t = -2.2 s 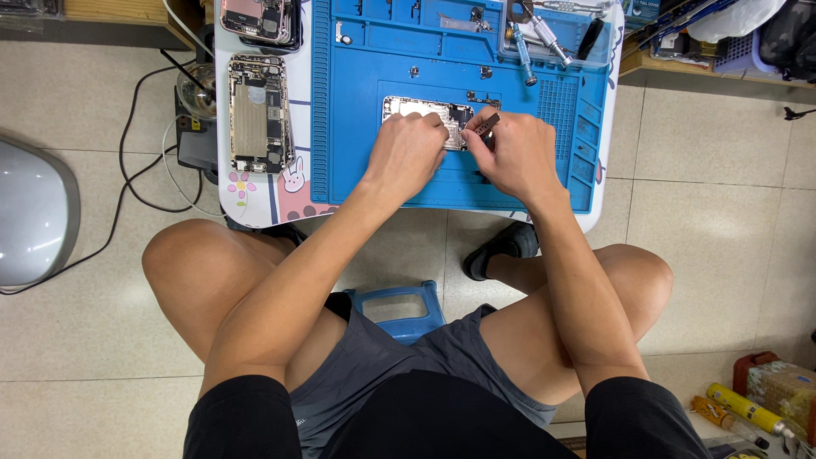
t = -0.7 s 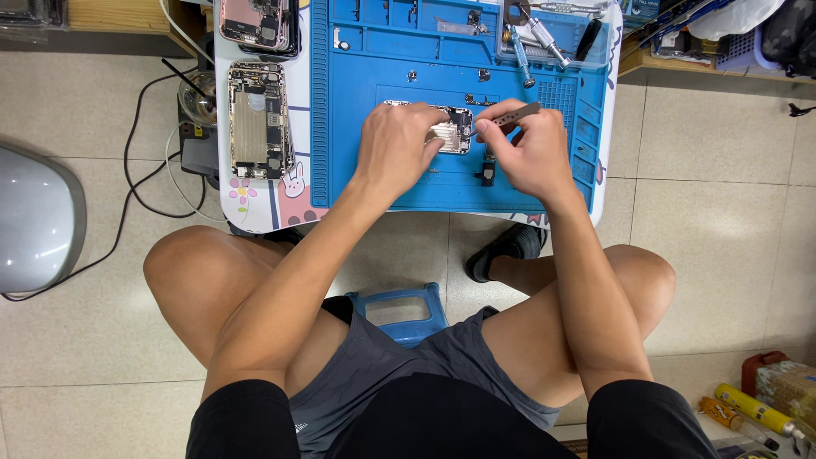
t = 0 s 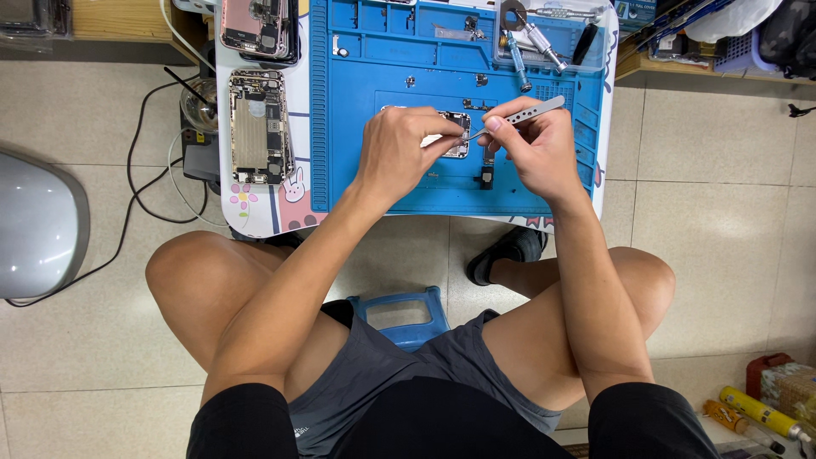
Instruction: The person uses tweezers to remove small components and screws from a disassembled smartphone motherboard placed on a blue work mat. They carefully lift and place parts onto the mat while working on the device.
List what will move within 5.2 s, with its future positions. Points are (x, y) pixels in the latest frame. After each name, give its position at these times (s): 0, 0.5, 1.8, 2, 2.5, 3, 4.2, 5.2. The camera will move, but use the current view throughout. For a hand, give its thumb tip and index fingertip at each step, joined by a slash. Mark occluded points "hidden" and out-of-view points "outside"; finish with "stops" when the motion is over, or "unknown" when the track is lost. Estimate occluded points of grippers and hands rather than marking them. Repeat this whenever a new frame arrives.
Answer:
metal curved tweezers: (518, 117) (527, 117) (505, 142) (507, 141) (519, 160) (447, 207) (440, 199) (443, 199)
left hand: (454, 135)/(464, 137) (447, 128)/(454, 130) (449, 127)/(454, 120) (447, 134)/(453, 120) (408, 146)/(414, 143) (413, 152)/(411, 150) (416, 155)/(413, 147) (416, 158)/(413, 148)
right hand: (488, 120)/(479, 124) (501, 119)/(497, 109) (474, 131)/(467, 136) (475, 130)/(468, 135) (487, 154)/(487, 148) (433, 203)/(428, 195) (428, 195)/(426, 188) (428, 194)/(424, 188)

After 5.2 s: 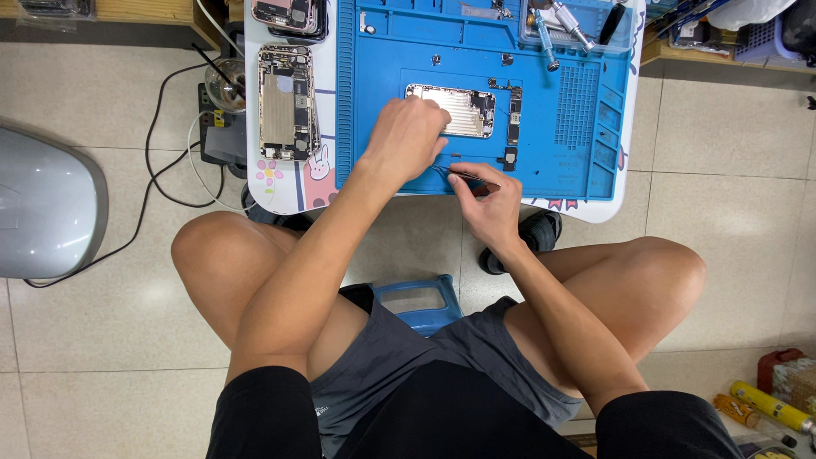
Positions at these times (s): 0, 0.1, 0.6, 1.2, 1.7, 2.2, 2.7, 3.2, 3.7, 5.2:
metal curved tweezers: (468, 179) (468, 179) (468, 178) (579, 171) (579, 177) (575, 176) (574, 173) (572, 171) (562, 154) (548, 142)
tiny black phone component: (537, 171) (537, 171) (537, 171) (537, 171) (537, 171) (537, 171) (537, 171) (537, 171) (508, 149) (485, 120)
left hand: (440, 139)/(437, 128) (440, 139)/(437, 128) (440, 140)/(437, 129) (440, 138)/(439, 130) (439, 136)/(439, 129) (439, 138)/(440, 129) (439, 140)/(440, 128) (439, 138)/(441, 128) (500, 166)/(508, 142) (475, 119)/(487, 106)
right hand: (453, 174)/(449, 167) (452, 174)/(448, 169) (453, 175)/(451, 167) (555, 171)/(557, 166) (558, 177)/(560, 176) (554, 177)/(555, 175) (557, 178)/(556, 175) (555, 175)/(553, 173) (538, 152)/(537, 149) (521, 139)/(521, 136)

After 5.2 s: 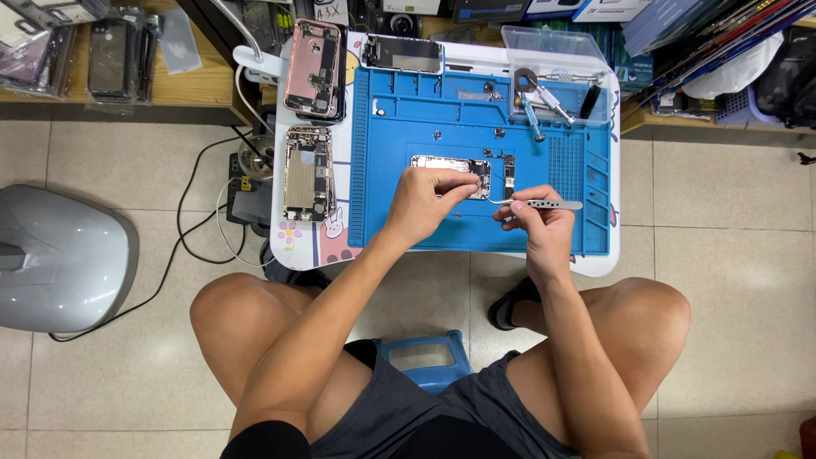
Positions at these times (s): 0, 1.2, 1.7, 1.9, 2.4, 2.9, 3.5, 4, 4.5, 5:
metal curved tweezers: (538, 204) (547, 182) (545, 176) (549, 172) (551, 174) (555, 180) (547, 174) (550, 178) (547, 186) (547, 191)
tiny black phone component: (479, 186) (487, 184) (489, 176) (487, 170) (478, 169) (476, 163) (480, 168) (490, 170) (492, 177) (496, 180)
left hand: (471, 186)/(481, 174) (489, 190)/(482, 179) (487, 183)/(489, 170) (486, 176)/(490, 161) (483, 177)/(477, 159) (481, 174)/(473, 163) (481, 177)/(475, 163) (487, 175)/(483, 156) (491, 182)/(490, 161) (490, 188)/(495, 164)
right hand: (514, 202)/(514, 198) (521, 180)/(523, 172) (517, 176)/(520, 160) (522, 169)/(523, 152) (531, 165)/(525, 152) (525, 171)/(527, 162) (523, 163)/(518, 163) (523, 166)/(519, 166) (515, 174)/(513, 177) (516, 180)/(512, 183)

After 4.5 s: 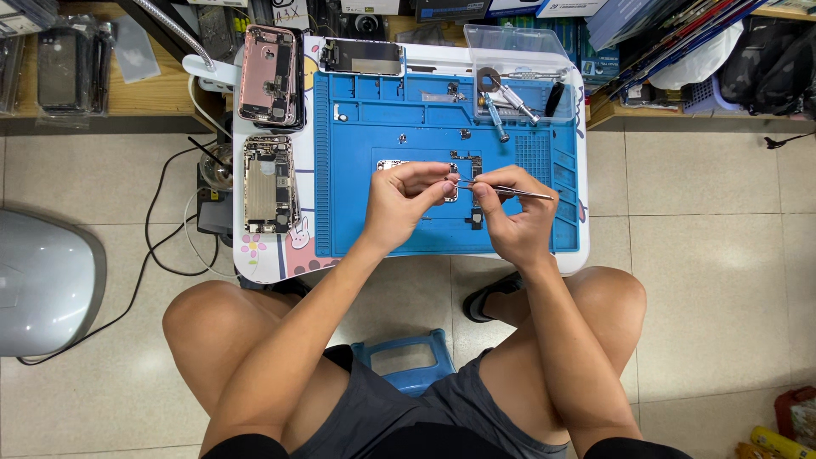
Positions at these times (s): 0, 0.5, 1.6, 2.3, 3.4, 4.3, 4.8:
metal curved tweezers: (507, 190) (507, 196) (488, 206) (462, 211) (432, 231) (443, 223) (440, 224)
tiny black phone component: (454, 182) (458, 185) (454, 188) (423, 204) (399, 231) (409, 230) (409, 230)
left hand: (454, 187)/(452, 166) (454, 193)/(458, 168) (444, 176)/(454, 179) (405, 144)/(411, 138) (376, 229)/(383, 228) (379, 229)/(384, 232) (381, 224)/(382, 233)
right hand: (475, 179)/(474, 182) (476, 185)/(473, 188) (463, 192)/(458, 195) (444, 205)/(436, 207) (416, 226)/(407, 225) (425, 221)/(420, 221) (423, 222)/(420, 220)

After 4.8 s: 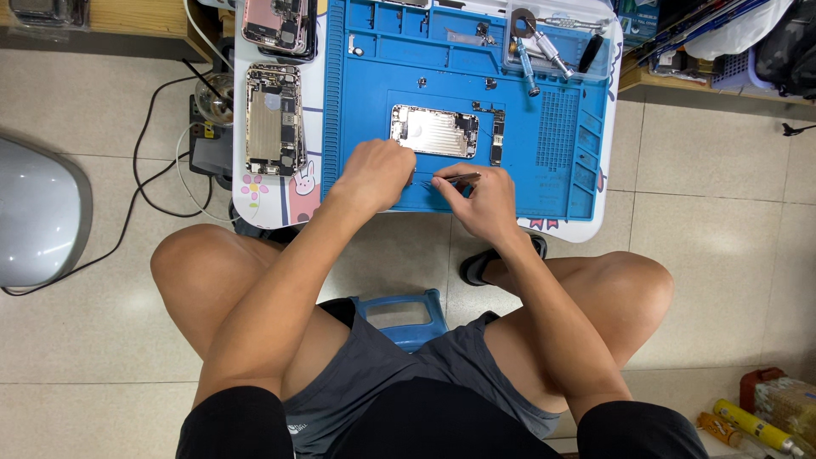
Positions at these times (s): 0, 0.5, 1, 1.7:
metal curved tweezers: (456, 179) (468, 170) (550, 141) (539, 132)
left hand: (392, 174)/(392, 184) (395, 178)/(397, 181) (449, 165)/(455, 152) (458, 187)/(462, 151)
right hand: (439, 175)/(435, 173) (444, 168)/(443, 168) (546, 134)/(538, 125) (540, 146)/(532, 139)

